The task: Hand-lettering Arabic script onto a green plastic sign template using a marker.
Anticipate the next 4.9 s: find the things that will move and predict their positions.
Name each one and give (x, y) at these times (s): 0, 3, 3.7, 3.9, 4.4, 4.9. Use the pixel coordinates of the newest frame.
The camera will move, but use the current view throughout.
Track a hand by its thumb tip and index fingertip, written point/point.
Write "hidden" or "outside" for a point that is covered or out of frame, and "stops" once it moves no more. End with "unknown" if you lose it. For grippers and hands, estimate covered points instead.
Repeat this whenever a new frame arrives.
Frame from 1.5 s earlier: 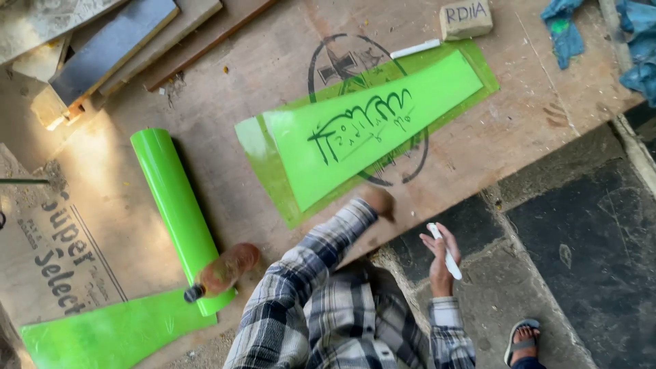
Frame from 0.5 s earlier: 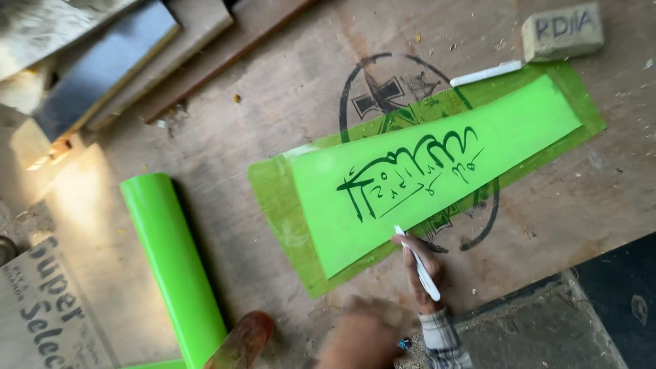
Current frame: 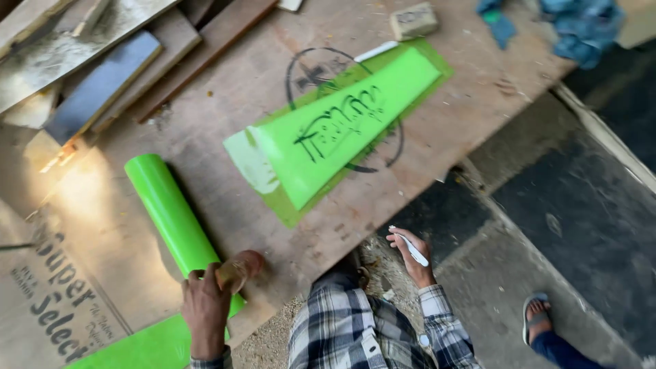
white pen-shaped craft knife: (410, 247) (435, 206) (409, 148) (407, 154) (400, 160) (399, 155)
left hand: (236, 285)/(219, 264) outside outside outside/(309, 6) outside/(303, 18) outside/(301, 19)
right hand: (397, 237)/(392, 230) (431, 188)/(431, 180) (399, 127)/(402, 112) (397, 137)/(404, 117) (393, 143)/(401, 123) (391, 141)/(400, 120)

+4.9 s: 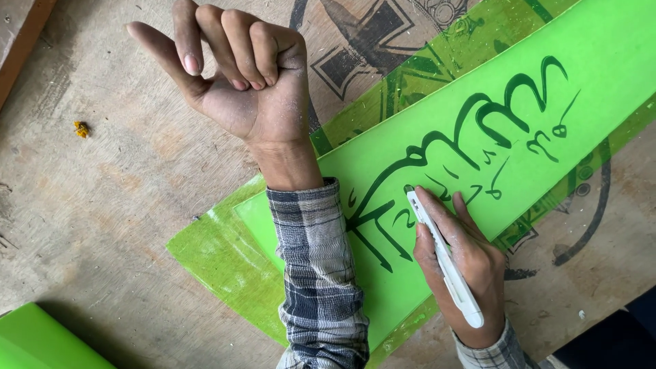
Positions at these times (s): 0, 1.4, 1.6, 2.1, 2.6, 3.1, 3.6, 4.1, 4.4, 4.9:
white pen-shaped craft knife: (445, 259) (462, 232) (464, 230) (472, 212) (453, 198) (453, 204) (454, 208) (459, 222) (459, 230) (458, 247)
left hand: (126, 33)/(192, 74) (150, 46)/(193, 81) (151, 51)/(193, 84) (158, 63)/(204, 97) (163, 69)/(206, 104) (169, 71)/(205, 107) (173, 72)/(207, 107) stops
right hand: (422, 227)/(428, 187) (433, 227)/(405, 197) (428, 227)/(395, 195) (436, 220)/(405, 200) (428, 214)/(389, 204) (430, 219)/(389, 207) (436, 225)/(390, 207) (432, 235)/(398, 212) (424, 240)/(400, 214) (420, 244)/(407, 209)

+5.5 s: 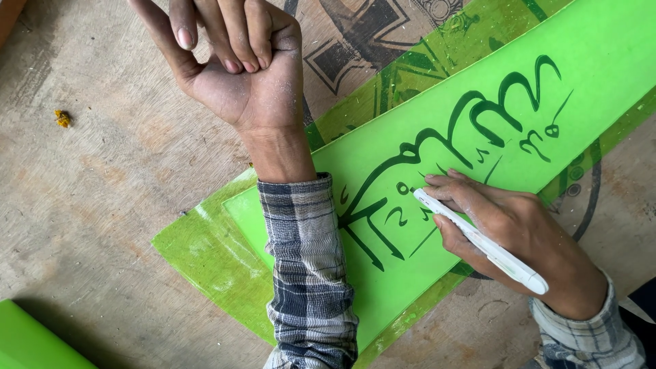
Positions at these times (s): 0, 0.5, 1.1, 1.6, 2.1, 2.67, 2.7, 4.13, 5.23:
white pen-shaped craft knife: (481, 241) (474, 249) (465, 255) (448, 264) (458, 260) (445, 254) (445, 254) (475, 239) (487, 217)
left hand: (134, 2)/(188, 55) (138, 3)/(188, 49) outside/(196, 56) outside/(195, 52) outside/(194, 49) (150, 2)/(198, 50) (150, 1)/(197, 50) unknown
right hand: (439, 224)/(433, 191) (436, 226)/(434, 195) (430, 228)/(431, 203) (421, 227)/(429, 204) (434, 226)/(437, 193) (425, 219)/(425, 189) (425, 219)/(425, 189) (437, 222)/(420, 185) (445, 219)/(418, 189)

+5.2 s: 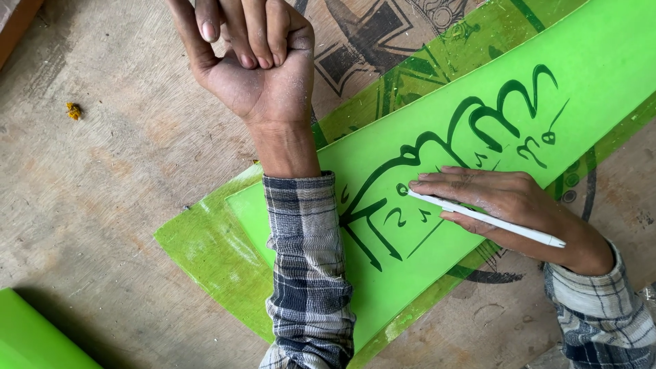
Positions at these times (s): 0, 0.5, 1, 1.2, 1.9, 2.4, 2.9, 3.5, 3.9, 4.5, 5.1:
white pen-shaped craft knife: (487, 218) (484, 221) (483, 230) (482, 233) (472, 246) (492, 237) (491, 225) (482, 225) (481, 221) (500, 215) (512, 219)
left hand: outside/(210, 49) outside/(206, 42) outside/(206, 40) outside/(208, 41) outside/(207, 43) outside/(205, 46) outside/(207, 40) stops
right hand: (446, 221)/(419, 190) (442, 221)/(417, 189) (443, 227)/(417, 193) (443, 230)/(418, 193) (433, 222)/(424, 191) (450, 215)/(448, 188) (453, 202)/(446, 167) (445, 205)/(436, 172) (446, 204)/(435, 170) (463, 206)/(440, 176) (474, 219)/(445, 188)

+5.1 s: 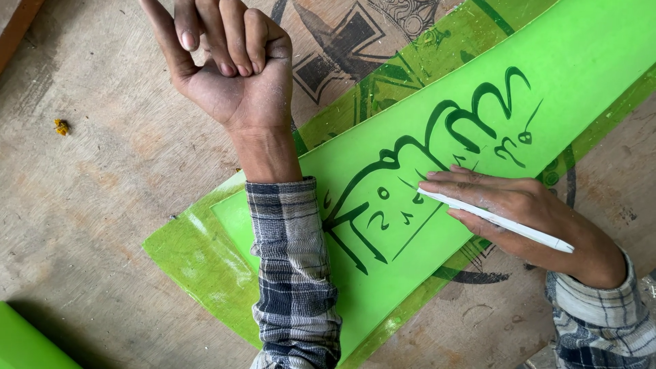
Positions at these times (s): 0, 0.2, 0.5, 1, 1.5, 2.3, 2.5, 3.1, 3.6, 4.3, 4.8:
white pen-shaped craft knife: (496, 219) (498, 225) (494, 235) (477, 254) (467, 259) (474, 258) (481, 255) (498, 236) (504, 215) (503, 210) (533, 220)
right hand: (460, 221)/(431, 191) (460, 224)/(434, 195) (455, 227)/(436, 193) (442, 230)/(439, 194) (438, 231)/(441, 196) (440, 232)/(438, 196) (444, 233)/(438, 195) (463, 234)/(433, 202) (466, 220)/(433, 201) (472, 224)/(429, 206) (475, 232)/(445, 206)

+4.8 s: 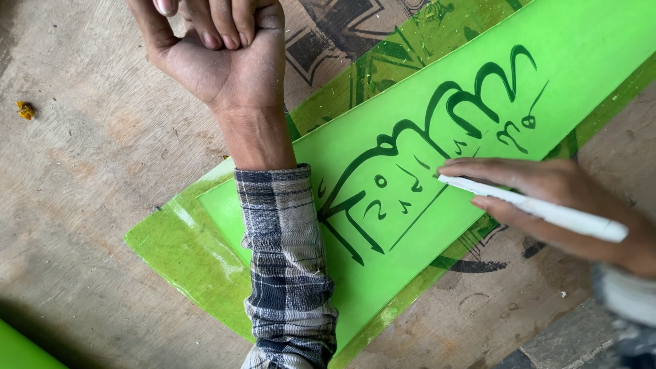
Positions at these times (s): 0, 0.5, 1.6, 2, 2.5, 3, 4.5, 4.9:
white pen-shaped craft knife: (533, 207) (505, 227) (490, 248) (482, 251) (483, 191) (475, 190) (471, 194) (479, 189)
right hand: (474, 220)/(444, 194) (464, 220)/(448, 184) (453, 221)/(453, 188) (447, 219)/(448, 189) (451, 171)/(444, 141) (433, 183)/(416, 158) (430, 186)/(412, 155) (437, 185)/(415, 157)

